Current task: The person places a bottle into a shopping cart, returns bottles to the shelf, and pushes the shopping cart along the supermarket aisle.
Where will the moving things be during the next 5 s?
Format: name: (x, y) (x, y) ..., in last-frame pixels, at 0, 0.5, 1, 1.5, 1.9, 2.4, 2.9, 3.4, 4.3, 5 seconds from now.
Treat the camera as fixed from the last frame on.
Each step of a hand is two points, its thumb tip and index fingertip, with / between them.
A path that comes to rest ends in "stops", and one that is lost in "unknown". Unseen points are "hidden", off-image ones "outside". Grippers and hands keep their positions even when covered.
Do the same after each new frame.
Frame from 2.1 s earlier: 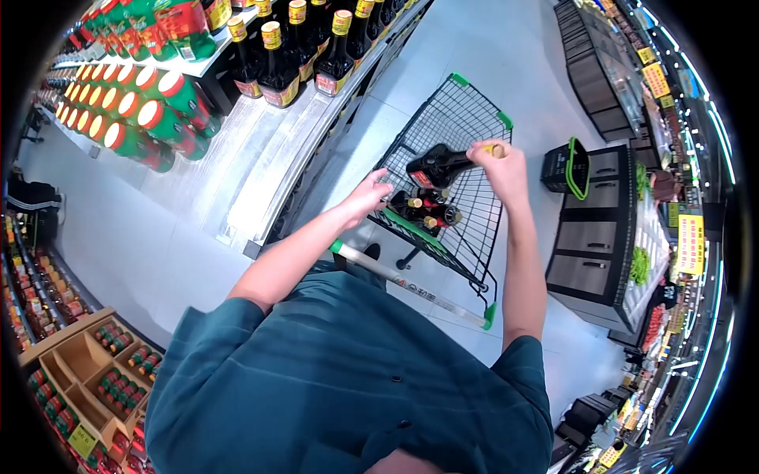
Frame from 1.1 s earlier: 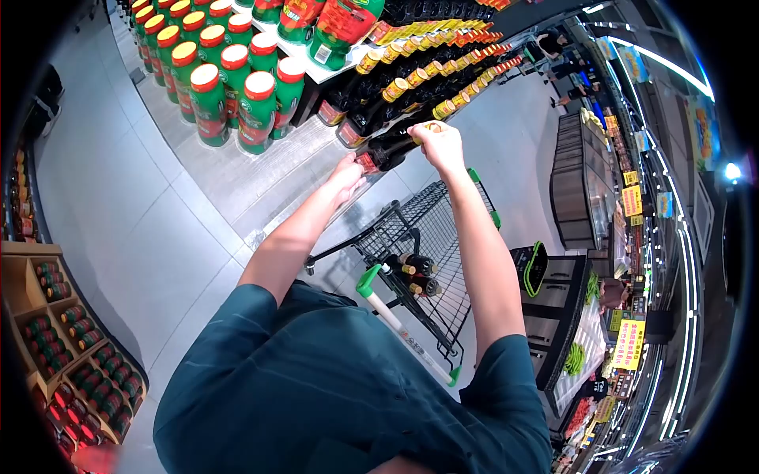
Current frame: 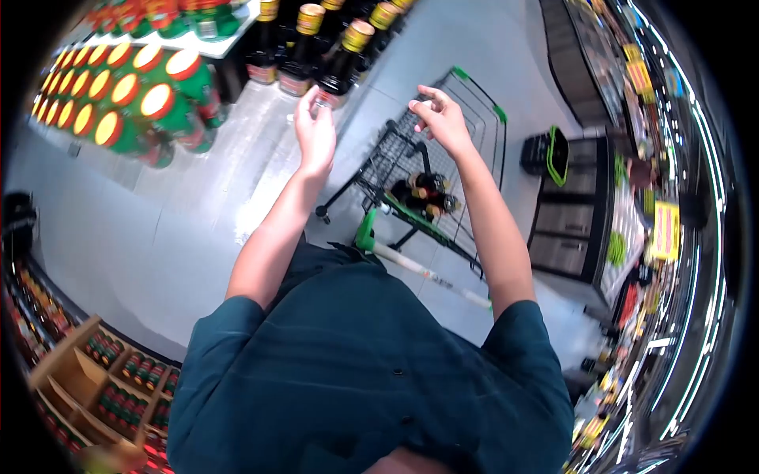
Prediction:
wire shopping cart with green trim: (439, 178) (440, 175) (438, 162) (436, 163) (438, 169) stops
dark sauce bottle with yellow cap: (403, 192) (403, 192) (411, 191) (413, 190) (455, 188) (480, 177) (343, 117) (260, 93) (257, 73) (251, 79)
left hand: (322, 104)/(314, 88) (432, 236)/(432, 222) (438, 229)/(426, 221) (431, 217)/(416, 213) (435, 186)/(417, 184) (440, 154)/(446, 162) (290, 115)/(294, 104) (239, 104)/(241, 101) (243, 92)/(232, 97) (423, 196)/(423, 190)
right hand: (410, 104)/(419, 90) (442, 213)/(442, 212) (415, 196)/(418, 189) (414, 191)/(414, 187) (472, 187)/(468, 183) (531, 189)/(525, 180) (393, 125)/(383, 113) (258, 81)/(256, 74) (269, 80)/(275, 43) (458, 227)/(458, 221)

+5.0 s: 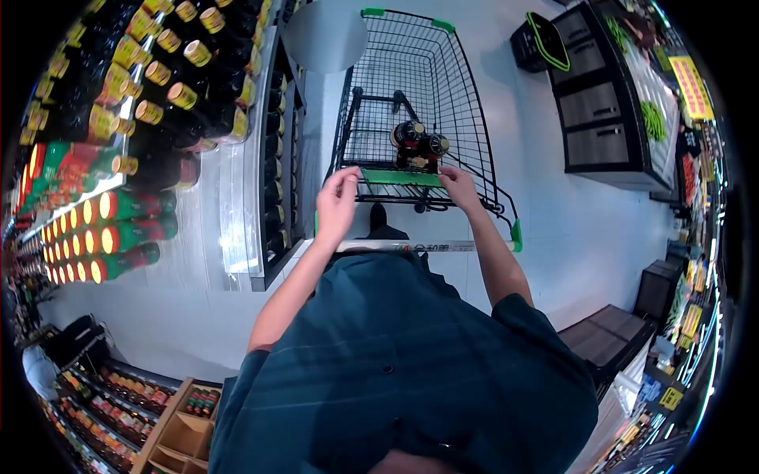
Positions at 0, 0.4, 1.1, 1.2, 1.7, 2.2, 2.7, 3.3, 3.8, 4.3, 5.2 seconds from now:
wire shopping cart with green trim: (406, 118) (400, 122) (398, 118) (400, 117) (410, 117) (410, 117) (410, 117) (410, 117) (410, 117) (410, 117) (418, 99)
dark sauce bottle with yellow cap: (414, 159) (424, 154) (413, 152) (411, 151) (412, 142) (357, 140) (207, 176) (180, 174) (197, 150) (190, 164) (190, 164)
left hand: (350, 178)/(352, 169) (405, 202)/(392, 187) (406, 198)/(390, 187) (403, 196)/(388, 187) (369, 150)/(362, 153) (288, 140)/(316, 134) (187, 195)/(192, 185) (187, 186)/(186, 183) (192, 175)/(196, 172) (225, 193)/(225, 182) (379, 181)/(374, 162)
right hand: (439, 176)/(439, 169) (433, 169)/(432, 162) (412, 163)/(407, 156) (411, 158)/(406, 154) (443, 140)/(434, 138) (431, 125)/(413, 119) (192, 184)/(191, 179) (150, 179)/(157, 175) (183, 178)/(180, 142) (455, 218)/(463, 204) (442, 205)/(455, 176)

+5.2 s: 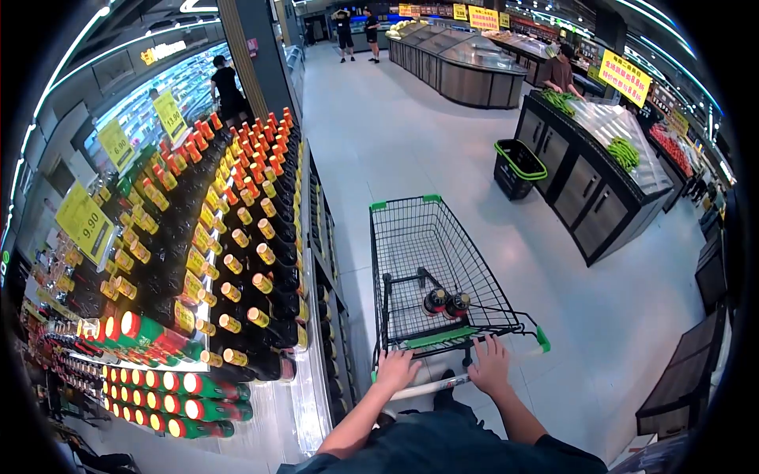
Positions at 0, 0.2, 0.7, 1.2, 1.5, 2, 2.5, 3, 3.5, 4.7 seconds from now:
wire shopping cart with green trim: (436, 282) (429, 273) (419, 261) (414, 244) (412, 238) (411, 216) (409, 202) (405, 192) (399, 180) (393, 168)
left hand: (419, 364)/(412, 351) (415, 350)/(409, 341) (404, 325)/(399, 319) (406, 300)/(400, 294) (407, 284)/(403, 280) (403, 250)/(401, 250) (392, 223)/(392, 222) (405, 197)/(393, 202) (409, 176)/(398, 181) (396, 161)/(388, 164)
right hand: (473, 366)/(476, 341) (476, 344)/(478, 319) (489, 303)/(484, 300) (486, 274)/(484, 275) (485, 261)/(479, 260) (475, 233)/(471, 232) (462, 213)/(459, 213) (457, 196)/(454, 195) (454, 171)/(450, 171) (441, 157)/(438, 160)

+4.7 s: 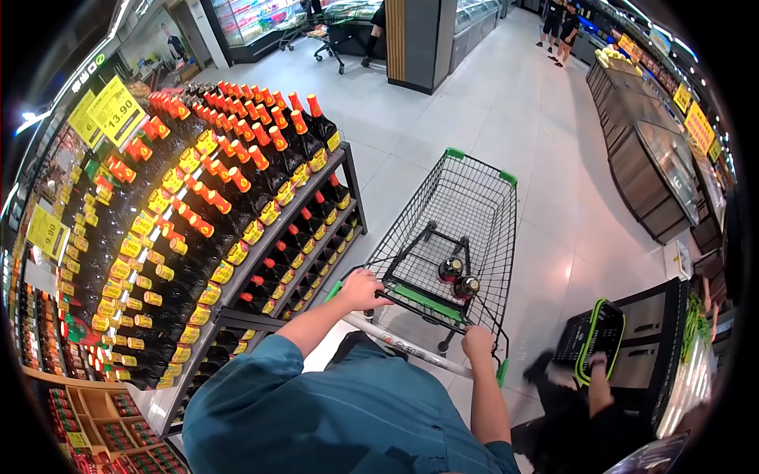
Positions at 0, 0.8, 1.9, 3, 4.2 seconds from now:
wire shopping cart with green trim: (448, 246) (439, 244) (424, 263) (377, 316) (379, 321)
left hand: (389, 305)/(380, 294) (389, 303)/(376, 292) (379, 324)/(365, 313) (323, 374)/(310, 362) (319, 376)/(307, 363)
right hand: (469, 337)/(465, 333) (471, 327)/(466, 323) (462, 345)/(460, 341) (410, 402)/(409, 395) (406, 404)/(404, 397)

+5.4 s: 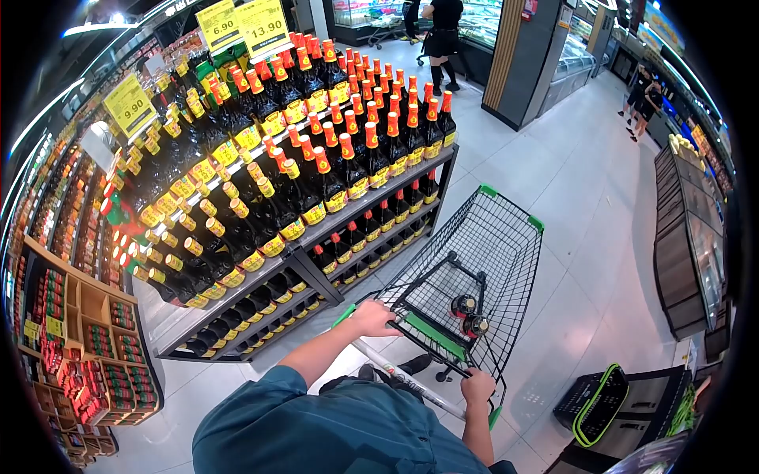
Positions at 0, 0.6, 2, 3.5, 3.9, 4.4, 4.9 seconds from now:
wire shopping cart with green trim: (463, 282) (457, 292) (446, 302) (450, 305) (447, 307) (439, 318) (430, 330)
left hand: (400, 336)/(388, 323) (393, 343)/(380, 330) (384, 350)/(372, 333) (386, 349)/(374, 333) (383, 354)/(371, 338) (372, 364)/(365, 345) (364, 374)/(356, 356)
right hand: (468, 378)/(466, 372) (461, 386)/(460, 381) (452, 393)/(452, 387) (435, 390)/(450, 390) (433, 394)/(449, 393) (423, 404)/(440, 405) (415, 413)/(432, 413)

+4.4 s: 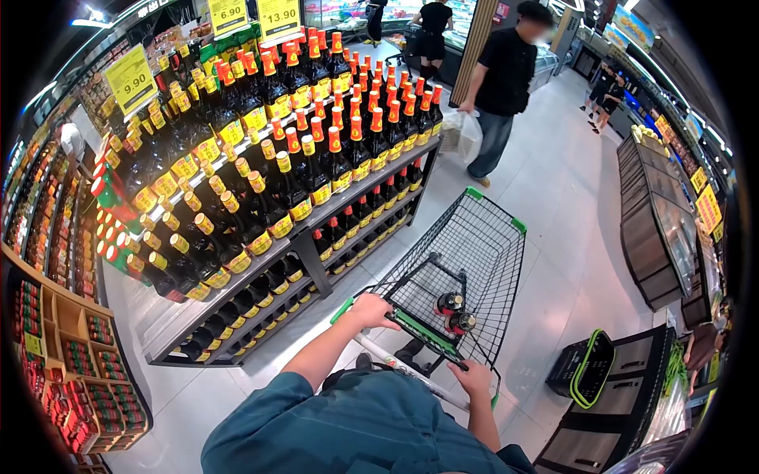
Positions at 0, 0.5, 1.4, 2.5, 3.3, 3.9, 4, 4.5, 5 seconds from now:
wire shopping cart with green trim: (453, 280) (448, 290) (437, 331) (424, 361) (434, 351) (443, 346) (444, 347) (438, 352) (428, 360)
left hand: (398, 332)/(385, 316) (392, 342)/(378, 327) (369, 381)/(357, 364) (351, 413)/(338, 393) (356, 402)/(344, 383) (364, 395)/(351, 377) (364, 396)/(350, 378) (361, 399)/(345, 382) (355, 408)/(341, 391)
right hand: (450, 366)/(463, 366) (444, 375)/(457, 375) (426, 411)/(441, 409) (407, 440)/(426, 438) (411, 434)/(430, 433) (418, 427)/(435, 427) (417, 428)/(435, 427) (416, 432)/(433, 430) (418, 454)/(430, 440)

